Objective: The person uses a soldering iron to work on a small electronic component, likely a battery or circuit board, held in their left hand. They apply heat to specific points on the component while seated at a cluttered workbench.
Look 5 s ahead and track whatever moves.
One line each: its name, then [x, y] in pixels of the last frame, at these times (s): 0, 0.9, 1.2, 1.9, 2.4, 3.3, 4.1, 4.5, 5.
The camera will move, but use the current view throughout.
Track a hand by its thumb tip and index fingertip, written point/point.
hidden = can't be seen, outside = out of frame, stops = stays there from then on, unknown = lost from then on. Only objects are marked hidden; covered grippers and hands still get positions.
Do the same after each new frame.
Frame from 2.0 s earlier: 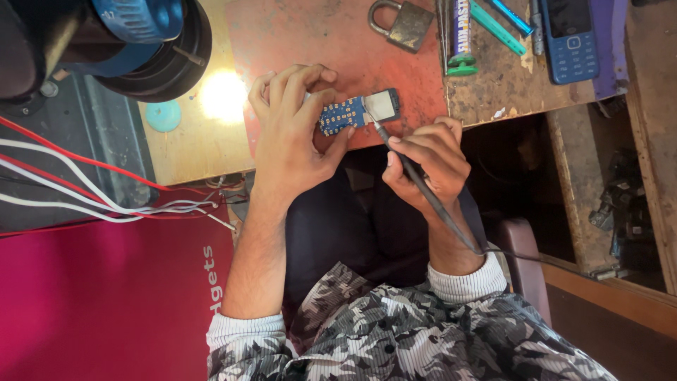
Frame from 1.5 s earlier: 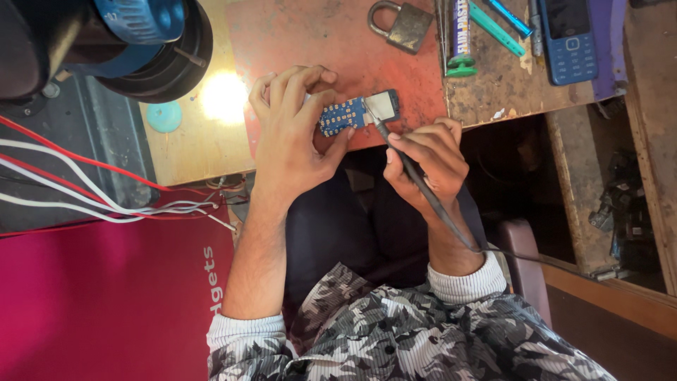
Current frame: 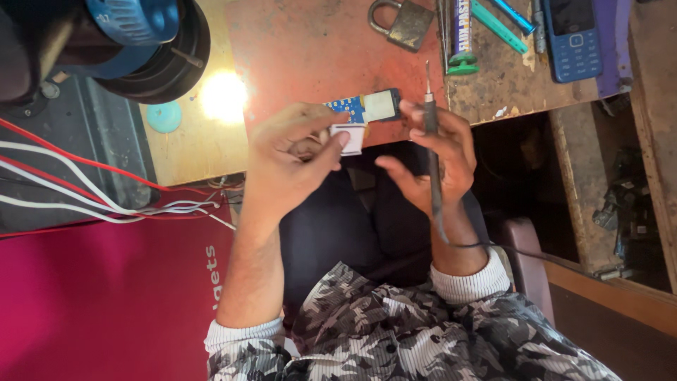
black soldering iron: [434, 161] [416, 144] [426, 136] [405, 131] [409, 129] [444, 163] [440, 181] [438, 186] [437, 189]
blue phone circuit board: [359, 109] [359, 109] [359, 111] [358, 115] [358, 114] [363, 118] [367, 120] stops
small white display panel: [348, 140] [348, 128] [340, 113] [348, 119] [352, 138] [356, 117] [362, 119] [350, 120] [345, 122]
left hand: [343, 137]/[344, 118] [351, 149]/[344, 100] [349, 132]/[342, 76] [356, 139]/[353, 86] [351, 136]/[361, 111] [363, 136]/[359, 81] [367, 138]/[363, 83] [359, 140]/[347, 94] [352, 141]/[357, 119]
right hand: [380, 162]/[411, 131] [357, 156]/[392, 107] [391, 127]/[401, 106] [373, 121]/[373, 87] [374, 104]/[384, 79] [411, 131]/[416, 111] [398, 147]/[403, 138] [393, 146]/[400, 140] [392, 149]/[398, 142]

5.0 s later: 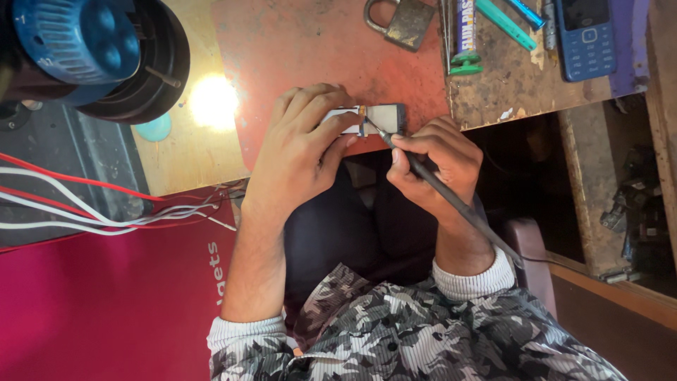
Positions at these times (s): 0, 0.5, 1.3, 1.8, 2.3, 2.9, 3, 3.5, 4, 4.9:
left hand: [352, 139]/[356, 116] [347, 140]/[359, 117] [346, 142]/[360, 120] [348, 140]/[360, 120] [351, 137]/[358, 120] [354, 136]/[358, 119] [354, 136]/[358, 119] [354, 135]/[358, 118] [357, 137]/[360, 117] [341, 141]/[348, 99]
right hand: [394, 147]/[400, 140] [394, 146]/[401, 141] [394, 145]/[400, 139] [394, 144]/[400, 138] [391, 142]/[399, 136] [390, 141]/[396, 133] [390, 139]/[396, 132] [387, 139]/[395, 127] [393, 139]/[403, 129] [394, 142]/[401, 133]

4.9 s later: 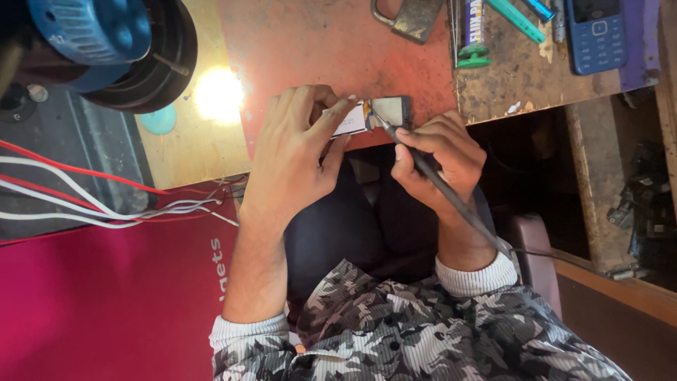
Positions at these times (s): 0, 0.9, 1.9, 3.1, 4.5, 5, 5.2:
left hand: [344, 139]/[352, 96] [344, 140]/[350, 96] [355, 133]/[340, 86] [357, 133]/[347, 98] [361, 132]/[347, 93] stops

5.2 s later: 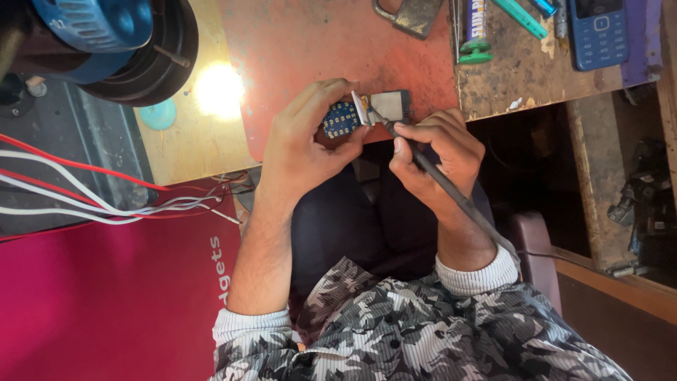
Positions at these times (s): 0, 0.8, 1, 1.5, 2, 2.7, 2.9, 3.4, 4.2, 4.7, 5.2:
small white display panel: [360, 108] [359, 107] [360, 108] [358, 105] [359, 106] [360, 107] [360, 107] [355, 108] [344, 113] [341, 122] [342, 122]
left hand: [363, 129]/[350, 83] [361, 130]/[351, 82] [362, 128]/[351, 82] [362, 128]/[349, 81] [361, 127]/[349, 78] [361, 128]/[351, 80] [361, 129]/[352, 80] [357, 130]/[347, 82] [348, 133]/[338, 97] [352, 138]/[348, 96] [348, 135]/[353, 107]

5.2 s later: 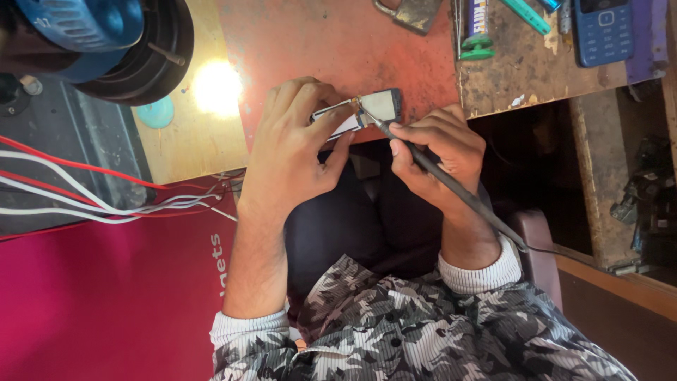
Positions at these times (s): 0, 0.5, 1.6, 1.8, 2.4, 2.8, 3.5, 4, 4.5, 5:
small white display panel: [341, 122] [340, 121] [347, 110] stops
left hand: [346, 135]/[351, 106] [345, 132]/[349, 106] [355, 129]/[335, 87] [359, 130]/[342, 81] [359, 133]/[348, 82] [356, 134]/[341, 87] stops

